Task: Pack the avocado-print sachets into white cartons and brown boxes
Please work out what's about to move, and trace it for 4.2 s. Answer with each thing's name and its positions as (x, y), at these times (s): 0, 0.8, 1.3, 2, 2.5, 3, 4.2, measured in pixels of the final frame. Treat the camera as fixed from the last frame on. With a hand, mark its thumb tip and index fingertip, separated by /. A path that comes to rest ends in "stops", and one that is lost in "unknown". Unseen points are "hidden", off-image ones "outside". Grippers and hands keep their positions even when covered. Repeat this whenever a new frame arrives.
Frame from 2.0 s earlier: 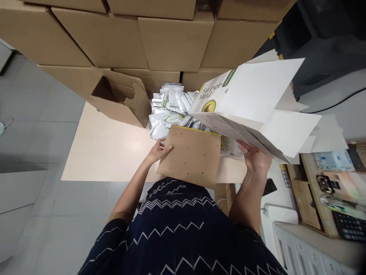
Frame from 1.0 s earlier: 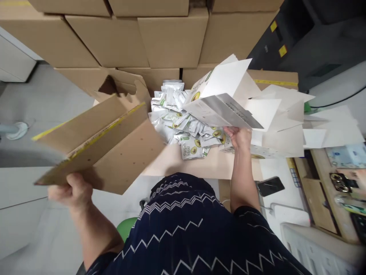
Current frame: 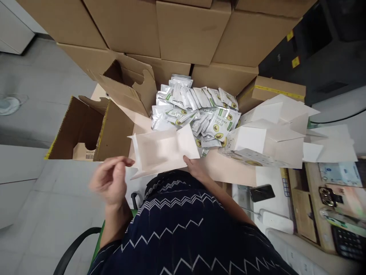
white avocado-print carton: (163, 150) (159, 149) (158, 148) (168, 143) (171, 143) (175, 147) (171, 148)
avocado-print sachet: (194, 148) (194, 148) (194, 148) (198, 147) (233, 141) (185, 161) hidden
left hand: (123, 162)/(123, 159) (148, 180)/(150, 170) (154, 177)/(154, 178) (170, 172)/(181, 160) (176, 173)/(189, 162) (180, 178)/(185, 168) (172, 176)/(172, 168)
right hand: (184, 155)/(184, 164) (173, 135)/(176, 138) (184, 136)/(181, 135) (196, 153)/(192, 144) (242, 147)/(239, 140) (188, 159)/(183, 155) (175, 174)/(177, 176)

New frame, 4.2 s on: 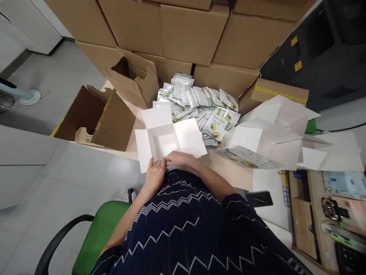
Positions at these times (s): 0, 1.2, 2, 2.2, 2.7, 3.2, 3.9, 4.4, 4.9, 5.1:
avocado-print sachet: (220, 125) (225, 115) (162, 159) (165, 159) (175, 161) (175, 161) (175, 161) hidden hidden hidden
avocado-print sachet: hidden hidden hidden hidden hidden hidden (172, 111) (160, 160) (171, 163) (172, 160)
right hand: (167, 165)/(168, 167) (220, 122)/(222, 113) (170, 159)/(169, 160) (168, 161)/(170, 161) (182, 137)/(177, 140) (187, 118)/(184, 112) (189, 111)/(184, 113) (166, 158)/(164, 160) (166, 160)/(167, 162) (185, 111)/(181, 112)

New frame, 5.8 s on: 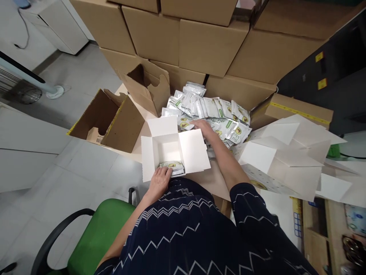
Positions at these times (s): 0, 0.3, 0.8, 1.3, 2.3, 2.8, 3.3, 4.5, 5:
avocado-print sachet: (186, 123) (194, 107) (163, 152) (173, 166) (174, 164) (171, 163) (174, 165) hidden hidden
avocado-print sachet: hidden hidden hidden (224, 109) (224, 109) (216, 107) (225, 96) (164, 152) (164, 154)
left hand: (167, 176)/(172, 170) (167, 176)/(172, 170) (168, 176)/(172, 170) (167, 175)/(169, 162) (168, 176)/(170, 164) (167, 176)/(170, 164) stops
right hand: (195, 126)/(190, 124) (207, 106)/(206, 113) (171, 150)/(169, 152) (168, 162)/(167, 163) (214, 122)/(213, 119) (213, 116)/(211, 109) (233, 106)/(230, 101) (175, 155)/(171, 154) (170, 155)/(167, 156)

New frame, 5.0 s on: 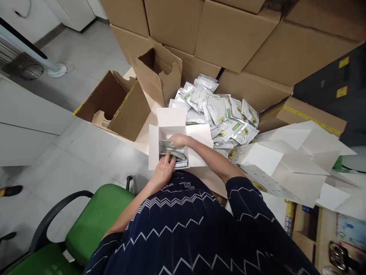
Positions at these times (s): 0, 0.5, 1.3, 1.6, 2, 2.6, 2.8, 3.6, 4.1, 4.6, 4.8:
avocado-print sachet: (169, 145) (172, 152) (180, 152) (180, 153) (180, 153) hidden hidden hidden hidden hidden hidden
avocado-print sachet: hidden hidden (220, 106) (219, 107) (201, 108) (169, 147) (177, 150) (179, 148) (179, 147) (180, 148) hidden
avocado-print sachet: hidden hidden hidden hidden hidden hidden hidden (227, 104) (228, 99) (197, 108) (177, 128)
left hand: (171, 168)/(176, 158) (174, 166)/(174, 157) (169, 154)/(172, 150) (168, 155)/(173, 152) (167, 156)/(172, 154) (169, 154)/(171, 154) (169, 152)/(171, 152) stops
right hand: (174, 147)/(171, 148) (170, 151)/(171, 152) (212, 120)/(216, 109) (218, 118)/(220, 108) (221, 117)/(211, 107) (176, 146)/(173, 147) (174, 146)/(174, 147) (202, 113)/(213, 103) (229, 106)/(228, 102) (219, 114)/(209, 108) (195, 129)/(182, 128)

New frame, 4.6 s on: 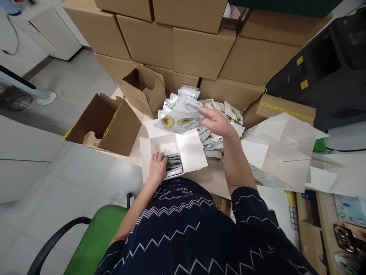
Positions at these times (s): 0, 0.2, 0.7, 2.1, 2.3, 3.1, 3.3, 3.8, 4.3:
avocado-print sachet: (180, 117) (166, 138) (159, 149) (167, 150) (167, 150) (169, 150) (170, 150) hidden hidden
avocado-print sachet: (233, 113) (233, 113) (233, 113) (233, 113) (234, 111) (230, 90) (189, 108) (161, 143) (159, 149)
right hand: (200, 120)/(190, 116) (181, 136)/(170, 137) (167, 149)/(163, 150) (205, 108)/(202, 109) (228, 117)/(232, 109) (213, 104)/(210, 104) (198, 110)/(195, 111) (170, 141)/(166, 140) (166, 149)/(165, 150)

